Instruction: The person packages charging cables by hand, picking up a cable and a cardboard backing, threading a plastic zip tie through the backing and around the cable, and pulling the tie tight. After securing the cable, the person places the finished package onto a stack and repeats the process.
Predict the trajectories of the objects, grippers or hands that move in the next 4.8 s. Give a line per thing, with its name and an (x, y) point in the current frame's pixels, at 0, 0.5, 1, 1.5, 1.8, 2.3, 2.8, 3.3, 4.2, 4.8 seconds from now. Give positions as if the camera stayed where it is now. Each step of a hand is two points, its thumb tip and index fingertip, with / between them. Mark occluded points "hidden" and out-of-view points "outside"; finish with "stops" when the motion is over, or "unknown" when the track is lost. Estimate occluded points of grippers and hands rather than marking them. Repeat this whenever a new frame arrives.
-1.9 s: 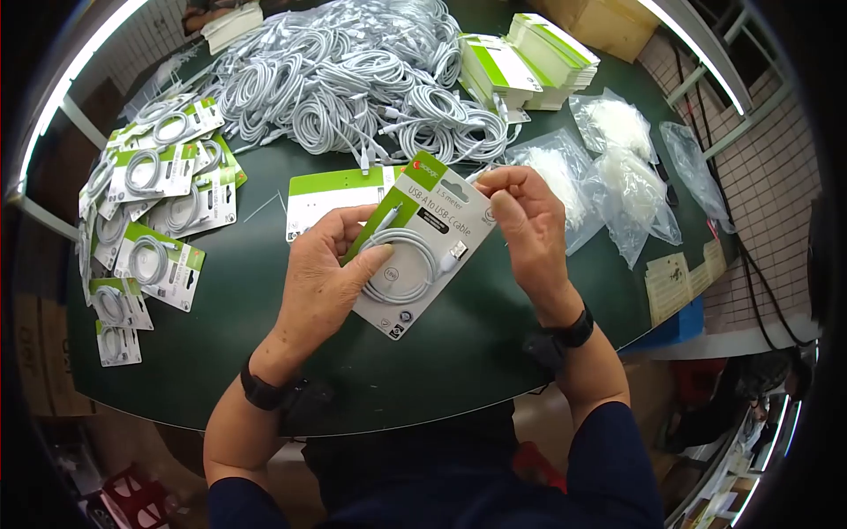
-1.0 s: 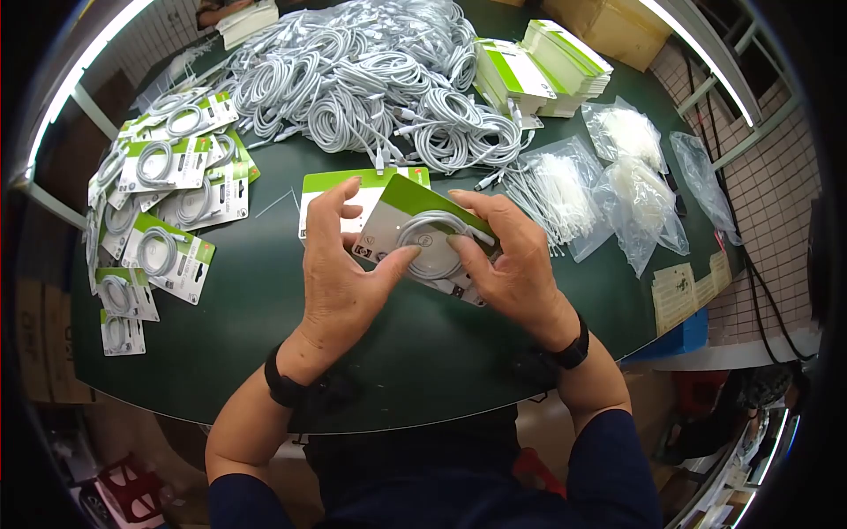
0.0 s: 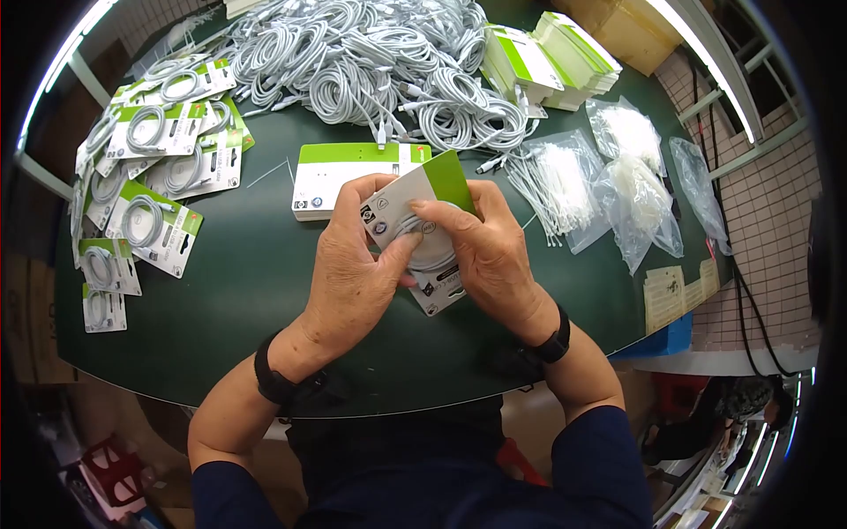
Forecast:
green and white backing card with coiled cable: (426, 234) (415, 212) (390, 203) (399, 202) (376, 186) (407, 207) (405, 203) (406, 209) (399, 205) (402, 213)
white plastic zip tie: hidden hidden hidden hidden hidden (516, 165) (486, 179) (519, 264) (504, 260) (471, 272)
left hand: (416, 238)/(394, 184) (393, 208)/(381, 170) (372, 187)/(367, 165) (378, 202)/(385, 184) (339, 213)/(355, 173) (408, 236)/(408, 199) (415, 242)/(416, 213) (421, 249)/(405, 238) (417, 248)/(400, 243) (420, 256)/(411, 250)
right hand: (447, 222)/(416, 204) (500, 195)/(500, 160) (535, 198)/(541, 196) (546, 189)/(546, 189) (544, 186)/(545, 188) (518, 173)/(520, 177) (490, 184)/(492, 178) (478, 244)/(496, 235) (462, 257)/(479, 243) (448, 269)/(456, 260)

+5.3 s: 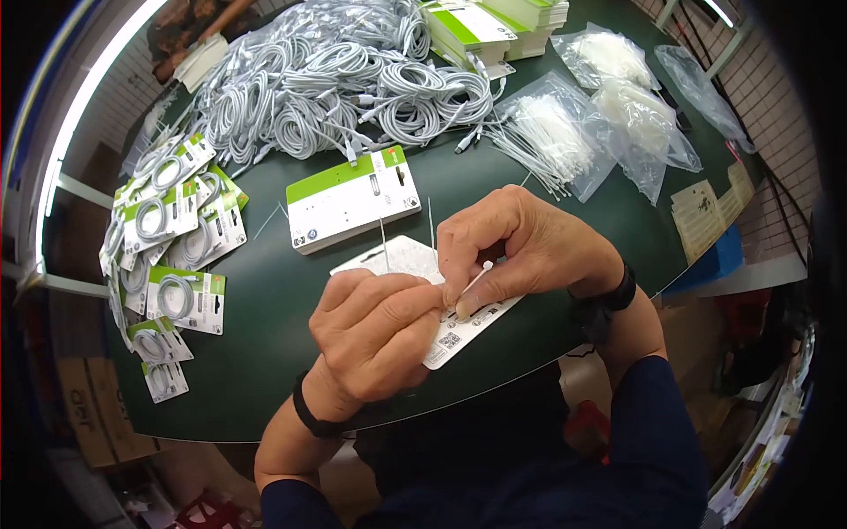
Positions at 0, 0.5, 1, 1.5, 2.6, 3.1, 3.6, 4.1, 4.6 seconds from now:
green and white backing card with coiled cable: (426, 294) (421, 275) (397, 265) (404, 257) (389, 249) (412, 263) stops
white plastic zip tie: (470, 284) (420, 230) (396, 260) (411, 247) (394, 271) (410, 219) (408, 250) (412, 253) (418, 259)
left hand: (434, 318)/(428, 311) (403, 271)/(397, 259) (355, 224)/(367, 213) (387, 238)/(383, 211) (370, 232)/(364, 199) (395, 242)/(390, 210) (393, 242)/(390, 210) (393, 243)/(390, 209) (403, 250)/(394, 215)
right hand: (464, 315)/(457, 297) (439, 243)/(438, 236) (417, 254)/(393, 254) (419, 238)/(403, 238) (403, 288)/(405, 291) (414, 221)/(402, 210) (426, 240)/(400, 240) stops

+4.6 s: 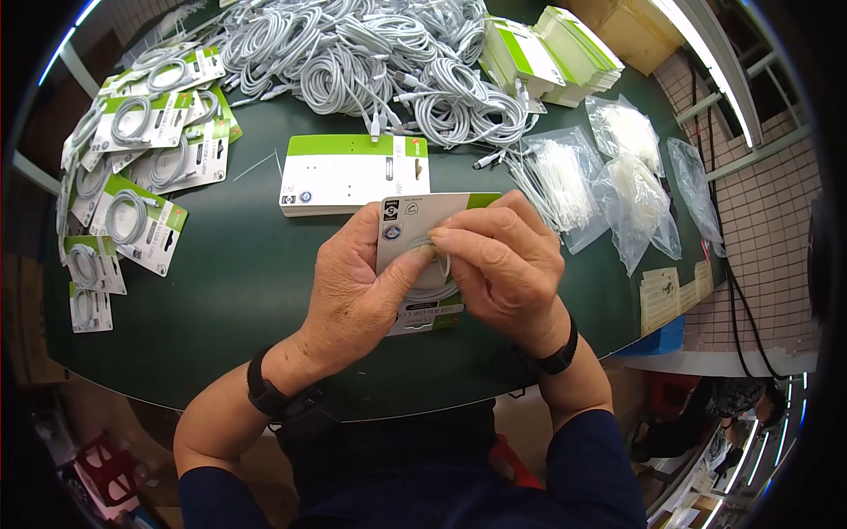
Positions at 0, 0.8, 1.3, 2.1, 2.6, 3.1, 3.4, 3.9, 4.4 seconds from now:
green and white backing card with coiled cable: (430, 262) (429, 268) (454, 279) (454, 281) (456, 289) (405, 261) (395, 238) (438, 217) (378, 251)
white plastic zip tie: (443, 264) (445, 256) (448, 278) (455, 278) (444, 273) hidden hidden hidden hidden
left hand: (428, 249)/(427, 209) (428, 254)/(429, 216) (443, 275)/(440, 219) (440, 277)/(436, 219) (452, 285)/(444, 225) (412, 222)/(402, 192) (395, 204)/(372, 162) (431, 273)/(445, 245) (359, 312)/(345, 281)
right hand: (448, 242)/(441, 235) (456, 249)/(453, 220) (465, 232)/(452, 235) (471, 237)/(460, 242) (446, 214)/(458, 214) (491, 175)/(487, 166) (421, 244)/(416, 221) (461, 211)/(448, 197) (399, 247)/(392, 230)

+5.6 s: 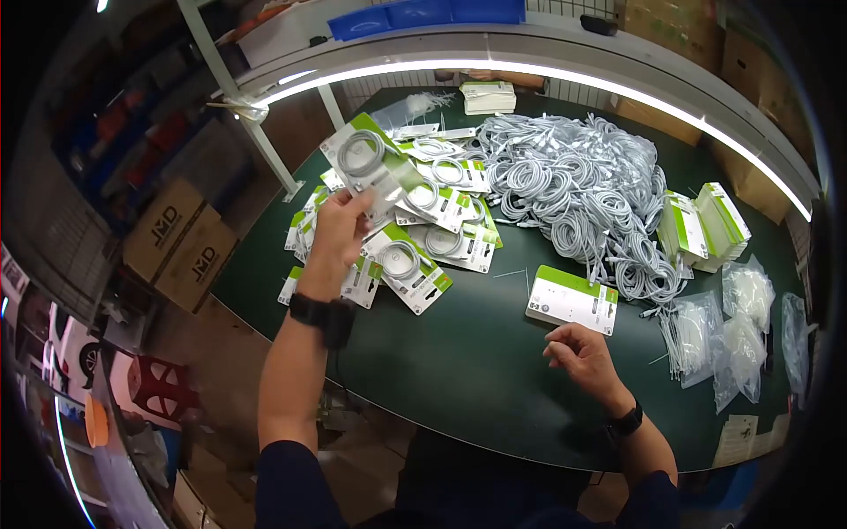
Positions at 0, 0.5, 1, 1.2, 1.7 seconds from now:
stack of green and white backing cards: (573, 300) (573, 300) (571, 302) (580, 303) (615, 312)
left hand: (368, 193)/(368, 189) (477, 285)/(469, 267) (537, 299)/(521, 278) (538, 304)/(524, 280) (581, 314)/(575, 298)
right hand: (551, 344)/(546, 340) (589, 344)/(587, 340) (627, 331)/(630, 324) (617, 335)/(619, 328) (646, 341)/(651, 337)

